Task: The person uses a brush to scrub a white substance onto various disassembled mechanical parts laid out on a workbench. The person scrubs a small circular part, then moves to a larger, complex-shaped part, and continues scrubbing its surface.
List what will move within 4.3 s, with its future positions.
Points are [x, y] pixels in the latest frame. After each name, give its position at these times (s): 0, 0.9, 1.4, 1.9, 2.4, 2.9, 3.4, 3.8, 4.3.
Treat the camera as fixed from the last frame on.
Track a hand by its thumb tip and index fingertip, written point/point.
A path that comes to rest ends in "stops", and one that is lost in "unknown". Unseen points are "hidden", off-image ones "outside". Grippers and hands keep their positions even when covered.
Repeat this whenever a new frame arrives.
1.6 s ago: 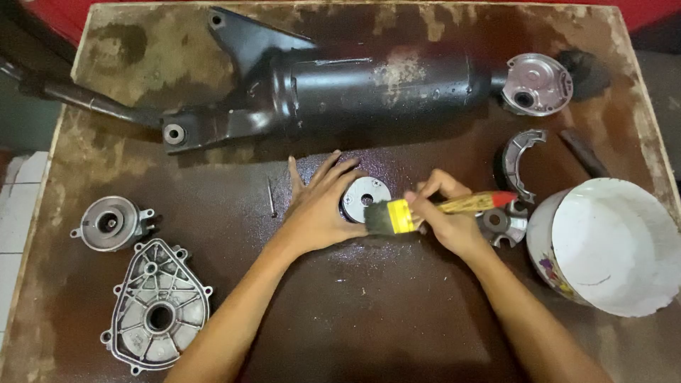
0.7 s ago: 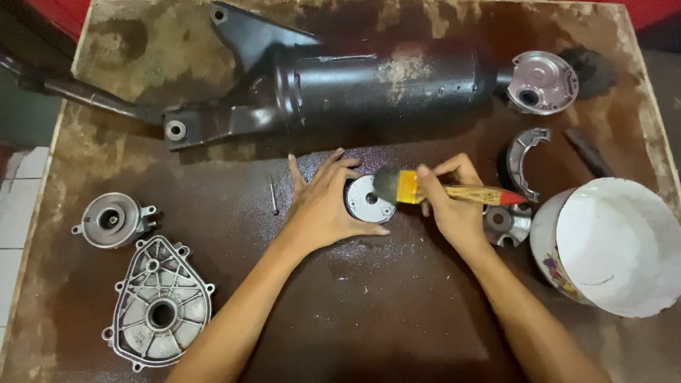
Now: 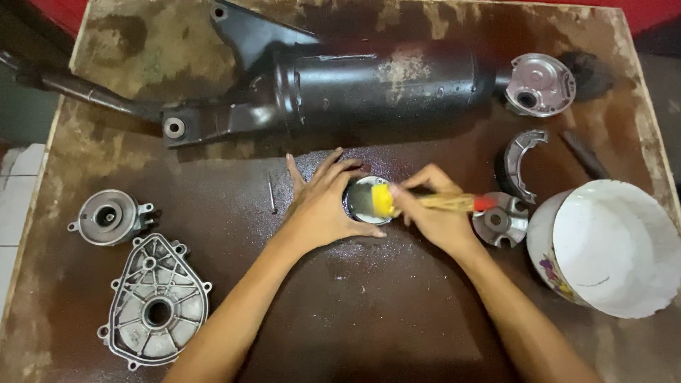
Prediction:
paintbrush with yellow ferrule and red-tipped handle: [424, 202] [444, 205] [445, 206] [452, 203] [464, 193] [389, 190] [279, 187] [268, 191] [262, 232]
small round metal disc with bolt holes: [370, 201] [370, 201] [373, 200] [368, 198] [374, 188] [289, 190] [224, 188] [214, 198] [229, 204]
ribbed silver gearbox cover: [155, 301] [155, 301] [155, 301] [155, 301] [155, 301] [155, 301] [155, 301] [155, 301] [181, 283]
left hand: [379, 245]/[358, 172] [383, 240]/[359, 170] [381, 236]/[356, 175] [378, 231]/[354, 172] [381, 209]/[370, 174] [287, 163]/[280, 162] [215, 168]/[210, 175] [204, 195]/[200, 180] [165, 262]/[143, 251]
right hand: [395, 192]/[406, 190] [409, 184]/[413, 191] [407, 201]/[411, 195] [414, 193]/[416, 192] [434, 173]/[438, 166] [346, 175]/[353, 163] [234, 186]/[242, 174] [228, 190]/[234, 183] [221, 232]/[229, 224]

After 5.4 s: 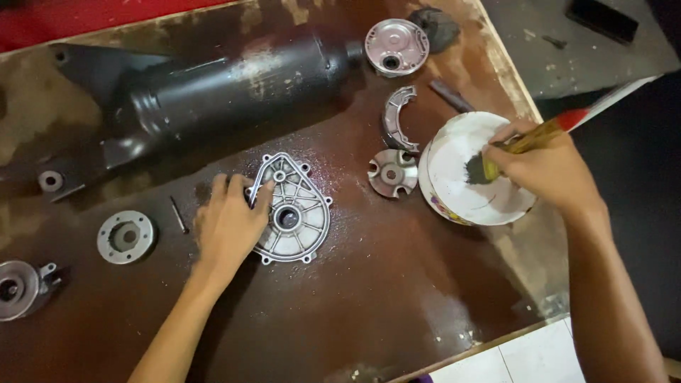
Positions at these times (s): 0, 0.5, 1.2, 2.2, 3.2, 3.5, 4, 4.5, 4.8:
paintbrush with yellow ferrule and red-tipped handle: [524, 144] [456, 169] [364, 176] [372, 175] [379, 168] [378, 174] [381, 180] [372, 176] [349, 181]
left hand: [270, 184]/[247, 187] [271, 162]/[251, 165] [271, 168]/[267, 159] [270, 167]/[266, 159] stops
right hand: [486, 151]/[492, 152] [402, 159]/[408, 152] [334, 181]/[333, 181] [343, 173]/[341, 176] [352, 162]/[349, 163] [352, 169]/[350, 168] [353, 175]/[353, 174] [336, 168]/[339, 168] [312, 181]/[316, 175]

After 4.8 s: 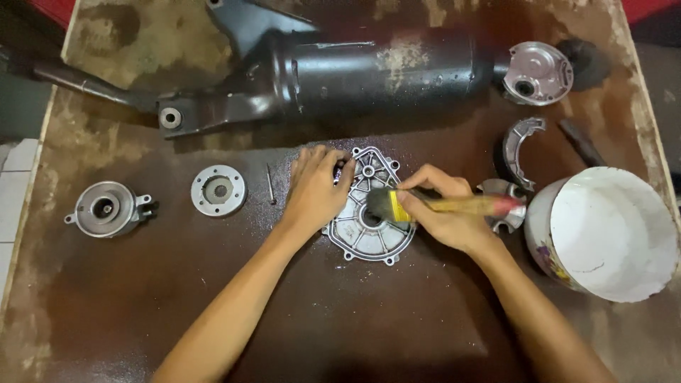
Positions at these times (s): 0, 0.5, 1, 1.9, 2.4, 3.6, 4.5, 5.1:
paintbrush with yellow ferrule and red-tipped handle: [442, 205] [430, 190] [426, 199] [425, 207] [456, 212] [465, 218] [646, 220] [412, 182]
right hand: [402, 196]/[406, 189] [390, 174]/[396, 164] [385, 194]/[388, 189] [395, 181]/[400, 175] [423, 190]/[426, 186] [429, 196]/[432, 186] [580, 178]/[588, 165] [370, 182]/[378, 181]

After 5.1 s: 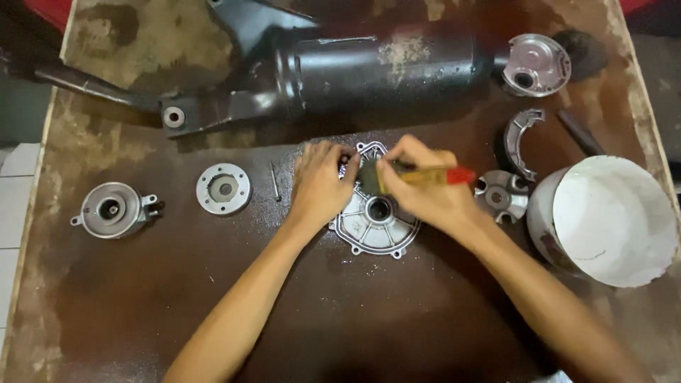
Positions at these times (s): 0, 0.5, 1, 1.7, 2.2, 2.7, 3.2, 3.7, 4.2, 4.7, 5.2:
paintbrush with yellow ferrule and red-tipped handle: [415, 178] [415, 181] [411, 197] [403, 214] [410, 205] [413, 194] [413, 191] [417, 196] [414, 204] [441, 202] [454, 221]
right hand: [374, 178]/[382, 178] [376, 179]/[381, 175] [372, 191]/[378, 187] [370, 198]/[375, 192] [376, 190]/[382, 185] [378, 186]/[385, 183] [375, 186]/[378, 181] [378, 185]/[383, 180] [384, 191]/[385, 184] [402, 188]/[406, 187] [413, 204]/[419, 201]

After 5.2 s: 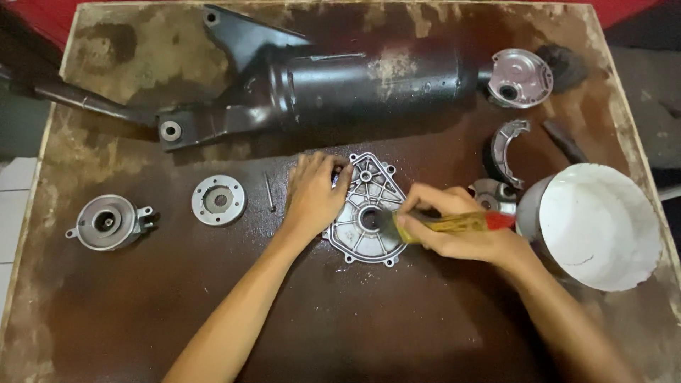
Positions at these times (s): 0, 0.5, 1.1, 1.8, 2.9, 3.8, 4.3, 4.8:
paintbrush with yellow ferrule and red-tipped handle: [443, 224] [447, 223] [439, 224] [411, 206] [411, 183] [430, 195] [439, 193] [432, 193]
right hand: [403, 209]/[409, 206] [406, 213]/[409, 213] [399, 218]/[403, 219] [373, 196]/[374, 194] [385, 161]/[390, 152] [394, 189]/[395, 182] stops

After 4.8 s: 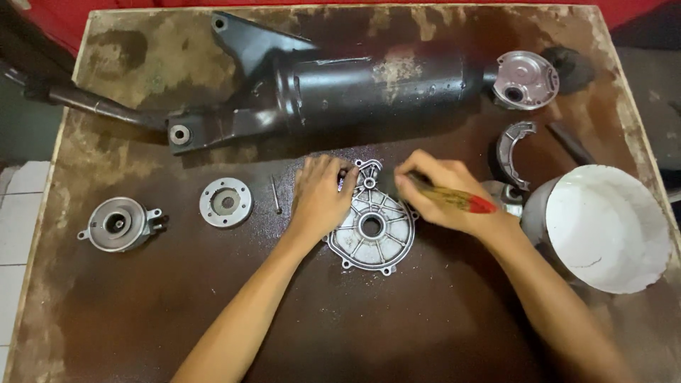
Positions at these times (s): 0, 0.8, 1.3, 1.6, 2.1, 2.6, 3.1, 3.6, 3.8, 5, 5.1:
paintbrush with yellow ferrule and red-tipped handle: [436, 195] [437, 202] [436, 194] [437, 202] [439, 199] [445, 207] [446, 208] [451, 200] [454, 201] [446, 195] [445, 192]
ribbed silver gearbox cover: [369, 216] [369, 216] [369, 216] [369, 216] [369, 216] [369, 216] [369, 216] [369, 216] [369, 216] [370, 200] [371, 200]
left hand: [355, 172]/[347, 169] [355, 172]/[348, 169] [354, 174]/[347, 173] [356, 172]/[348, 167] [355, 173]/[347, 169] [355, 173]/[348, 169] [355, 172]/[347, 170] [354, 174]/[355, 161] [355, 172]/[353, 161] [347, 157]/[354, 148] [353, 167]/[343, 161]
right hand: [397, 189]/[400, 185] [396, 196]/[397, 191] [396, 189]/[397, 187] [395, 195]/[396, 195] [402, 183]/[405, 179] [411, 189]/[412, 186] [419, 188]/[421, 187] [417, 185]/[416, 185] [419, 186]/[420, 186] [417, 173]/[421, 170] [417, 170]/[420, 166]

